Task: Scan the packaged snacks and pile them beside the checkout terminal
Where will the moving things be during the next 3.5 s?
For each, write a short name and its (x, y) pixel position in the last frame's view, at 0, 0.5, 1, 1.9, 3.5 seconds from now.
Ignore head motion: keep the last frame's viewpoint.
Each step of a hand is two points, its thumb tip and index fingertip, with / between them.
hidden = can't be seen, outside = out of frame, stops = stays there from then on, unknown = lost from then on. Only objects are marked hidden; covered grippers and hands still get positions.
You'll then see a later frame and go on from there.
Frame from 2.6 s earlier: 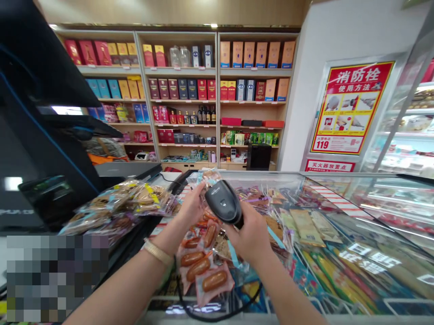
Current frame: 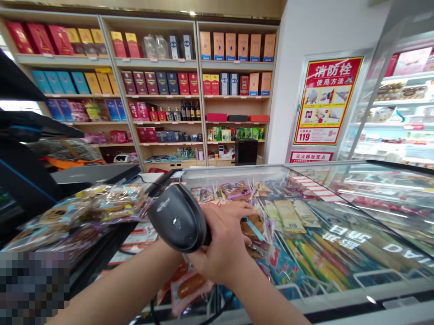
black handheld barcode scanner: (178, 218) (182, 218) (196, 210) (192, 223) (190, 209)
clear snack packet with blue label: hidden hidden (178, 191) (159, 196) (121, 191)
purple snack packet: hidden hidden hidden (211, 197) (231, 194)
right hand: (189, 239)/(191, 225) (192, 239)/(192, 228) (200, 230)/(201, 221) (198, 238)/(196, 229) (197, 226)/(199, 219)

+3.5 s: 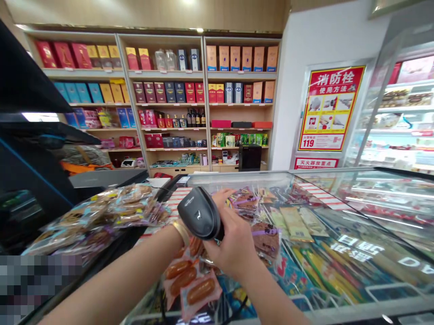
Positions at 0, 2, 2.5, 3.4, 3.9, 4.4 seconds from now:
black handheld barcode scanner: (201, 214) (200, 229) (204, 228) (204, 229) (194, 226) (190, 221)
purple snack packet: (239, 200) hidden (167, 205) (120, 200) (94, 197) (94, 197)
right hand: (207, 231)/(209, 224) (211, 246)/(206, 236) (211, 244)/(208, 233) (210, 245)/(208, 238) (201, 245)/(200, 229) (201, 242)/(202, 227)

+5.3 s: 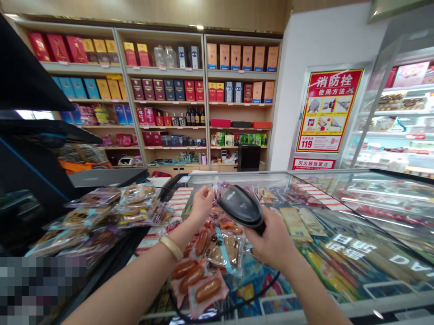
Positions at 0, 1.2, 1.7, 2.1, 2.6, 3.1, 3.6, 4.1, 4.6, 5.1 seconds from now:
black handheld barcode scanner: (241, 208) (297, 212) (318, 218) (314, 216) (326, 222) (325, 222) (321, 220) (294, 213) (249, 197) (244, 225)
purple snack packet: (224, 192) (37, 236) (76, 214) stops
purple snack packet: (268, 242) (268, 242) (268, 242) (268, 242) (268, 244) (266, 235) (254, 218) hidden hidden hidden
clear snack packet with blue label: hidden hidden hidden hidden hidden hidden hidden (216, 228) (212, 229) (193, 229)
left hand: (214, 193)/(210, 197) (20, 230)/(12, 239) (56, 209)/(49, 216) (62, 203)/(47, 201) (270, 274)/(271, 233) (273, 262)/(279, 232) (251, 223)/(250, 205) (206, 214)/(204, 214) (209, 246)/(207, 212) (187, 219)/(184, 212)
right hand: (246, 226)/(243, 219) (290, 229)/(298, 239) (308, 229)/(316, 246) (306, 226)/(306, 228) (315, 233)/(315, 231) (315, 232)/(314, 231) (312, 230)/(311, 229) (289, 225)/(289, 225) (249, 214)/(254, 218) (250, 241)/(244, 237)

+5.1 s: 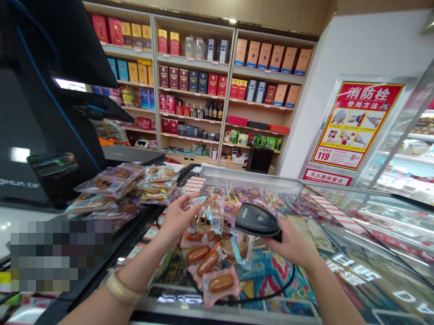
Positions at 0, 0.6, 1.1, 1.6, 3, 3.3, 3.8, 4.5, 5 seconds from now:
black handheld barcode scanner: (258, 221) (246, 233) (259, 218) (265, 212) (255, 222) (250, 226) (259, 218) (270, 204) (288, 197)
purple snack packet: hidden hidden (227, 218) (227, 218) (214, 198) (215, 198) (173, 179) (122, 165) (120, 164)
clear snack packet with blue label: (209, 215) (205, 211) hidden hidden (122, 166) (122, 166) (122, 166) hidden hidden
purple snack packet: hidden hidden hidden hidden (251, 196) (251, 196) (251, 196) (251, 196) (265, 200)
right hand: (262, 236)/(256, 232) (257, 250)/(246, 243) (263, 231)/(257, 224) (267, 224)/(263, 221) (263, 237)/(254, 228) (260, 243)/(249, 232) (264, 231)/(258, 226) (271, 215)/(271, 218) (287, 205)/(287, 210)

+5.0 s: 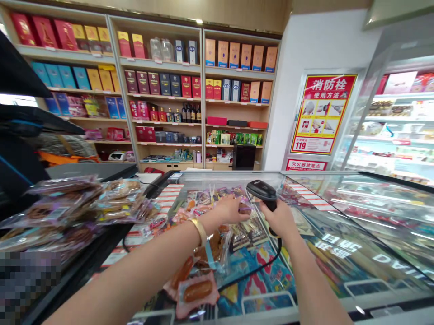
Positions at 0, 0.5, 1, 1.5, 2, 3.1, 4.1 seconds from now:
black handheld barcode scanner: (262, 192) (259, 193) (263, 191) (215, 235) (205, 239) (227, 217) (238, 205)
purple snack packet: (237, 200) (240, 205) (206, 190) (156, 206) (155, 210) (75, 187) (57, 188)
left hand: (249, 218)/(242, 206) (247, 222)/(243, 212) (201, 185)/(211, 185) (161, 213)/(165, 206) (172, 217)/(165, 209) (110, 184)/(107, 184) (217, 268)/(228, 232)
right hand: (261, 202)/(263, 206) (260, 202)/(261, 204) (259, 201)/(258, 207) (221, 251)/(215, 242) (212, 253)/(210, 247) (232, 231)/(228, 225) (239, 220)/(239, 216)

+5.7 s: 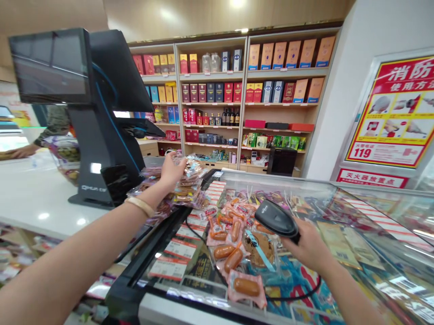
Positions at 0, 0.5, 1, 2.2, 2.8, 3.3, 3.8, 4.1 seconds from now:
black handheld barcode scanner: (277, 219) (279, 216) (282, 212) (278, 220) (268, 227) (275, 224) (275, 222) (278, 213)
clear snack packet with blue label: (260, 249) (260, 249) (261, 248) (228, 197) (229, 198) (176, 163) (161, 165) (150, 167)
left hand: (185, 160)/(176, 153) (185, 161)/(183, 156) (265, 271)/(268, 242) (227, 196)/(226, 200) (231, 200)/(230, 202) (173, 161)/(170, 156) unknown
right hand: (283, 234)/(276, 226) (285, 230)/(279, 224) (285, 226)/(282, 221) (283, 234)/(276, 225) (276, 242)/(267, 227) (279, 237)/(274, 228) (280, 235)/(274, 225) (280, 226)/(277, 219)

